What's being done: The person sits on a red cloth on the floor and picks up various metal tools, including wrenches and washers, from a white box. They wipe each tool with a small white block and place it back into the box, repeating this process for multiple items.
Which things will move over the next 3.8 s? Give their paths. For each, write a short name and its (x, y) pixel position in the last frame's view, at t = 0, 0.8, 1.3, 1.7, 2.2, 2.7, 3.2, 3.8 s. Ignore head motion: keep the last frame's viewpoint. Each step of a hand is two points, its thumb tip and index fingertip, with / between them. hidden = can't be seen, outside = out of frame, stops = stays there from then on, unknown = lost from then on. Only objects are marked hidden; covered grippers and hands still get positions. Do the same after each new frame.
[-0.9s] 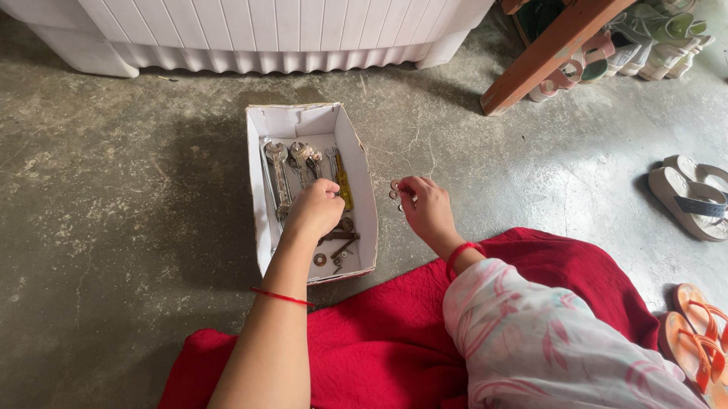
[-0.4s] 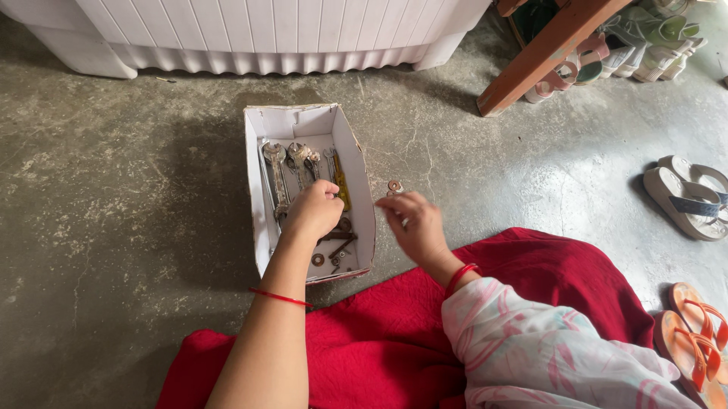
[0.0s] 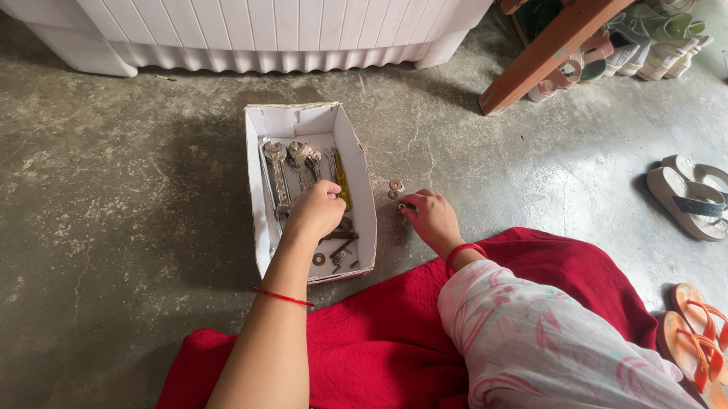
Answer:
rusty brown washer: (395, 184) (395, 184) (395, 184) (395, 184) (396, 183) (396, 183) (363, 197) (334, 239)
small thin metal washer: (392, 194) (392, 194) (390, 192) (387, 195) (372, 195) hidden hidden hidden
right hand: (404, 208)/(403, 200) (366, 220)/(360, 212) (397, 197)/(389, 187) (387, 196)/(391, 190) (377, 197)/(377, 191) (397, 187)/(401, 179) (366, 202)/(367, 193) (403, 191)/(401, 184)

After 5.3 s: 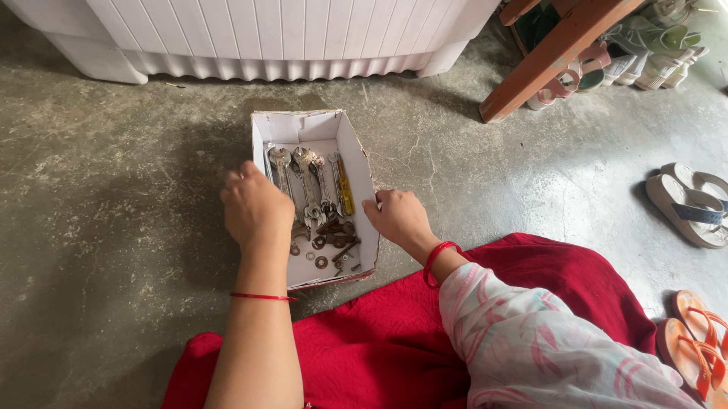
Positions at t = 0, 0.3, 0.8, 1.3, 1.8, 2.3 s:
white cardboard box of tools: (315, 198) (321, 196) (369, 194) (370, 196) (374, 197) (381, 203)
left hand: (268, 192)/(247, 175) (271, 207)/(273, 205) (322, 209)/(324, 205) (334, 216)/(326, 214) (338, 216)/(328, 215) (361, 280)/(360, 285)
right hand: (366, 202)/(380, 204) (372, 193)/(383, 203) (416, 189)/(427, 197) (418, 193)/(429, 200) (421, 194)/(431, 199) (456, 261)/(451, 227)

